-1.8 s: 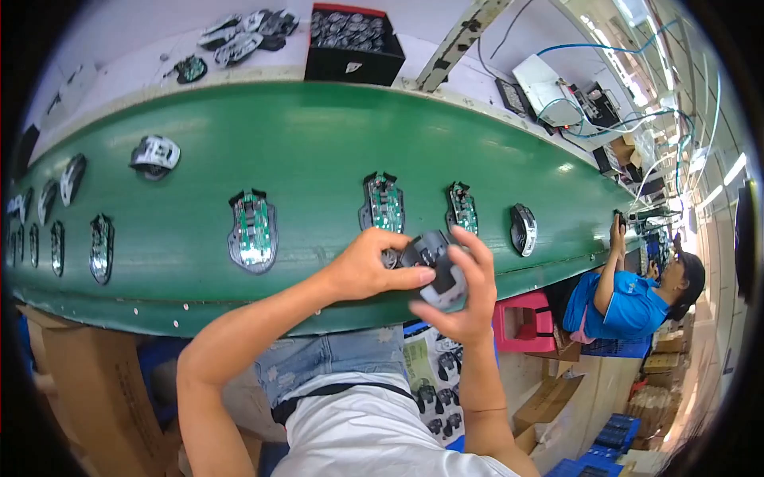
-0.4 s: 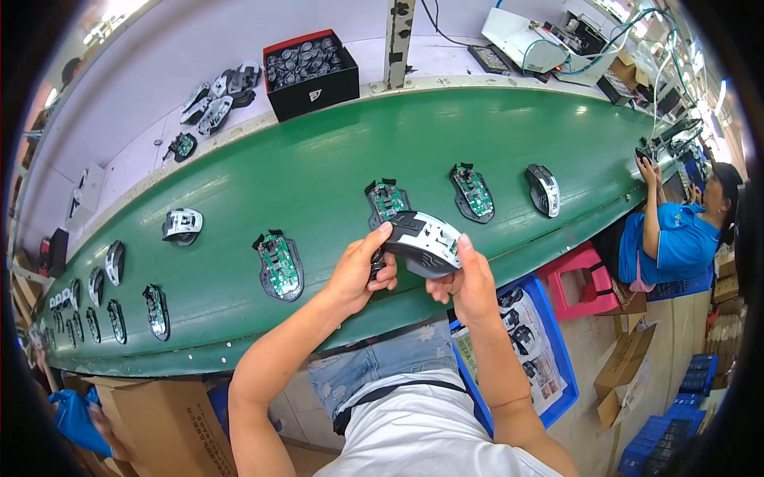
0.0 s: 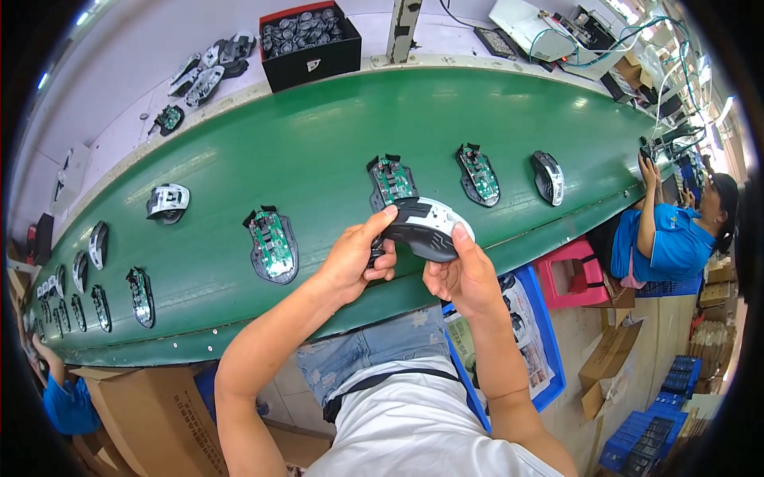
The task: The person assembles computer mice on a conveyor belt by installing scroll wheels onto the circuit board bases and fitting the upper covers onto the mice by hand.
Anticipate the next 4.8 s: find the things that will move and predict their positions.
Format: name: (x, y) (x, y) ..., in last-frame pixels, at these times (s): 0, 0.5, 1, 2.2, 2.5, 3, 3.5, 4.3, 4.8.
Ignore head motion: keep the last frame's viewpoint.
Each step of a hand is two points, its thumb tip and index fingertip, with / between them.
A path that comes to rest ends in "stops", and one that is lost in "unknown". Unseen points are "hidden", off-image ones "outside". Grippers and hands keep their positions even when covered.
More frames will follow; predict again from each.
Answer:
black and silver assembled mouse: (427, 228) (424, 226) (422, 233) (413, 257) (521, 152) (492, 147) stops
mouse base with green circuit board: (477, 175) (477, 175) (477, 175) (477, 175) (477, 175) (479, 171) (441, 174) (412, 181) (412, 181)
bunch of black scroll wheels: (376, 249) (368, 249) (360, 249) (358, 271) (358, 265) (354, 258) (353, 254) (346, 265) (350, 268)
black scroll wheel: hidden hidden hidden hidden hidden hidden hidden (408, 219) (450, 151)
left hand: (388, 203)/(387, 245) (378, 203)/(378, 243) (369, 205)/(369, 248) (359, 218)/(366, 271) (368, 221)/(367, 264) (365, 230)/(368, 249) (361, 228)/(369, 237) (348, 240)/(383, 221) (352, 240)/(387, 227)
right hand: (462, 224)/(430, 259) (427, 260)/(418, 260) (406, 281)/(403, 252) (382, 288)/(432, 237) (519, 154)/(547, 151) (487, 183)/(497, 166) (442, 189)/(447, 171) (405, 232)/(414, 198) (452, 157)/(453, 137)

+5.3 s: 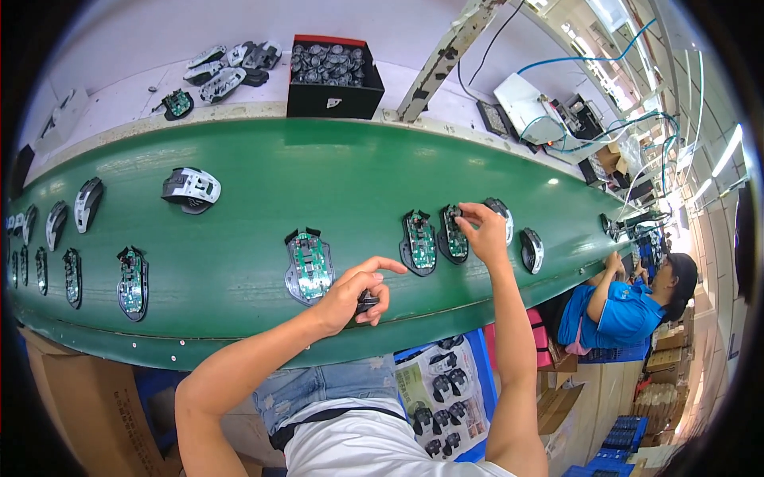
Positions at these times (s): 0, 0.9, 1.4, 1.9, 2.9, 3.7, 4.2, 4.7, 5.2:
black and silver mouse cover: (191, 188) (191, 188) (191, 188) (308, 179) (472, 227) (470, 234) (474, 240) stops
bunch of black scroll wheels: (365, 302) (370, 308) (374, 329) (372, 332) hidden (374, 332) (357, 298) (353, 306) hidden
black scroll wheel: hidden hidden hidden hidden hidden hidden (361, 287) (401, 290) (450, 253)
left hand: (378, 276)/(403, 273) (385, 286)/(407, 281) (394, 326)/(395, 338) (396, 329)/(390, 339) (403, 329)/(396, 339) (396, 321)/(395, 336) (362, 253)/(391, 278) (367, 264)/(387, 285) (381, 289)/(386, 296)
right hand: (458, 220)/(462, 205) (462, 221)/(469, 195) (237, 196)/(235, 157) (300, 199)/(294, 150) (464, 228)/(477, 207) (482, 228)/(483, 209) (353, 303)/(363, 265) (402, 300)/(411, 277) (451, 246)/(454, 240)

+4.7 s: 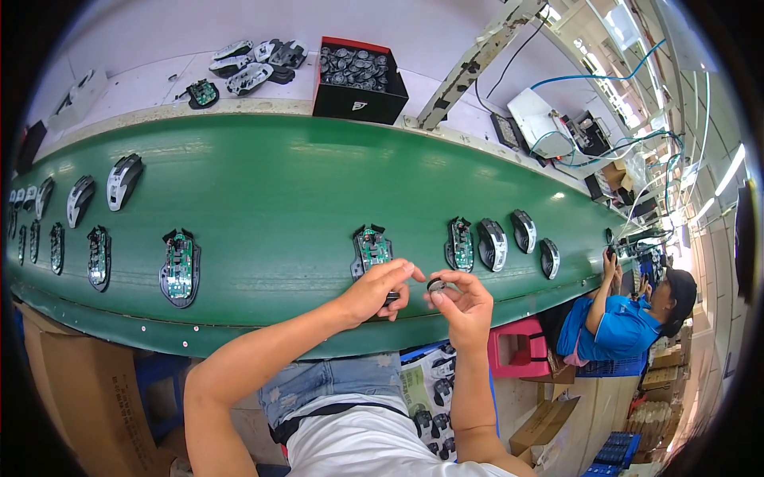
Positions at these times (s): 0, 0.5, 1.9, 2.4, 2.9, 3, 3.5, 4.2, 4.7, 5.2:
black and silver mouse cover: (123, 180) (123, 180) (123, 180) (123, 180) (122, 187) (133, 181) (190, 145) (481, 235) (481, 235) (496, 244)
bunch of black scroll wheels: (390, 298) hidden hidden hidden hidden hidden hidden (407, 306) (406, 307) (385, 281)
black scroll wheel: (436, 285) (475, 255) (468, 226) hidden hidden hidden hidden hidden hidden hidden
left hand: (408, 259)/(422, 280) (417, 283)/(419, 291) (413, 296)/(412, 299) (419, 304)/(420, 305) (413, 312)/(424, 300) (432, 302)/(432, 302) (423, 304)/(422, 300) (422, 315)/(421, 319) (424, 314)/(422, 318) (390, 259)/(408, 253)
right hand: (436, 294)/(445, 274) (477, 249)/(479, 243) (472, 231)/(470, 220) (432, 193)/(429, 167) (139, 191)/(127, 159) (125, 183)/(139, 145) (184, 136)/(181, 113) (474, 234)/(481, 217) (476, 226)/(480, 214) (397, 291)/(403, 262)

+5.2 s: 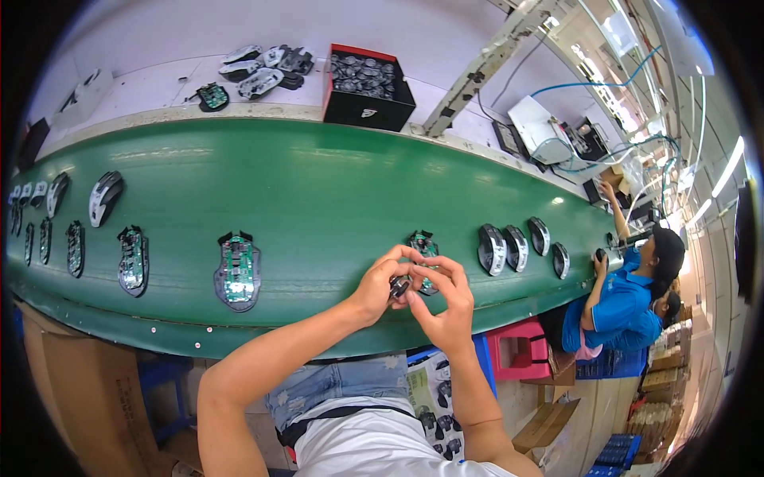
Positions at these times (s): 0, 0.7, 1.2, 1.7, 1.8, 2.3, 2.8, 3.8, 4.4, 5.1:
bunch of black scroll wheels: (398, 286) (398, 281) (386, 268) (377, 275) (382, 275) hidden hidden hidden hidden hidden
black scroll wheel: (405, 283) (417, 273) hidden hidden hidden hidden hidden hidden hidden hidden
black scroll wheel: hidden hidden hidden hidden hidden (430, 278) (425, 290) (446, 240) (445, 240) hidden
left hand: (403, 265)/(419, 259) (404, 256)/(416, 265) (397, 246)/(408, 256) (371, 217)/(399, 240) (375, 215)/(406, 240) (403, 244)/(414, 267) (423, 297)/(420, 286) (411, 301)/(415, 286) (408, 302)/(414, 286) (415, 316)/(420, 305)
right hand: (411, 295)/(416, 268) (412, 282)/(424, 262) (512, 101)/(544, 83) (388, 273)/(389, 251) (387, 290)/(384, 265) (437, 276)/(434, 266) (427, 292)/(427, 279) (450, 249)/(446, 231) (452, 248)/(448, 233) (333, 232)/(324, 215)

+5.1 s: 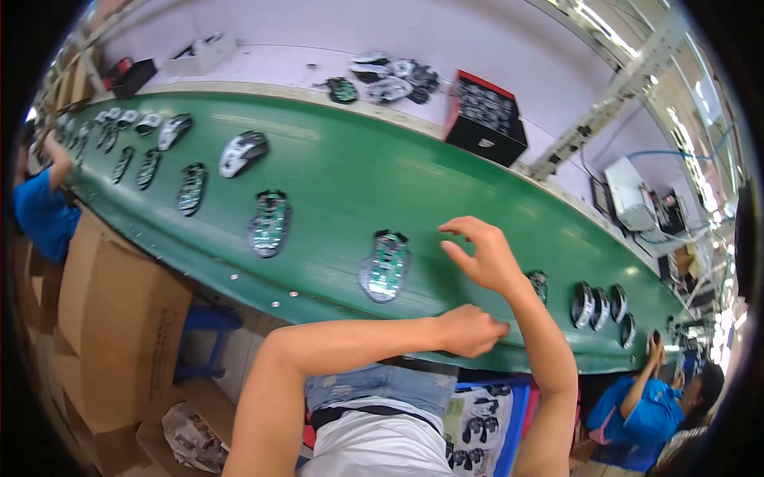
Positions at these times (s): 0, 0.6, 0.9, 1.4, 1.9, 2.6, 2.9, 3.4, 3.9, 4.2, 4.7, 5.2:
black and silver mouse cover: (243, 153) (247, 164) (285, 143) (515, 158) (559, 297) (547, 301) (545, 303) (556, 301) stops
black scroll wheel: hidden hidden hidden hidden hidden hidden hidden (484, 310) (504, 308) (516, 309) (506, 284) (434, 249)
left hand: (490, 342)/(497, 333) (500, 333)/(498, 319) (499, 324)/(501, 316) (494, 335)/(497, 330) (488, 342)/(490, 338) (485, 348)/(486, 343) (482, 352)/(483, 345) (494, 275)/(502, 290) (502, 276)/(506, 285) (501, 294)/(499, 304) (494, 305)/(493, 307) (486, 342)/(495, 335)
right hand: (450, 245)/(446, 228) (232, 165)/(250, 143) (285, 160)/(295, 128) (544, 150)/(498, 132) (555, 300)/(574, 286) (562, 283)/(569, 275) (557, 282)/(561, 274) (482, 324)/(499, 305) (494, 316)/(513, 298) (529, 309)/(525, 297) (519, 279)/(516, 272) (439, 263)/(435, 241)

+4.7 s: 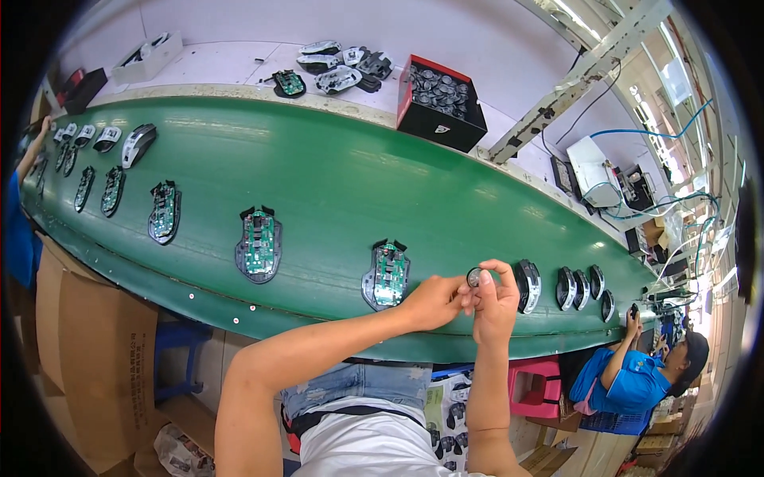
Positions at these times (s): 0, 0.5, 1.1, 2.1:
black scroll wheel: (475, 278) (399, 249) (400, 255) hidden
left hand: (464, 297)/(464, 299) (461, 333)/(469, 325) (455, 341)/(456, 334) (470, 342)/(476, 334)
right hand: (488, 272)/(485, 264) (404, 263)/(398, 241) (410, 265)/(404, 249) (340, 113)/(336, 91)

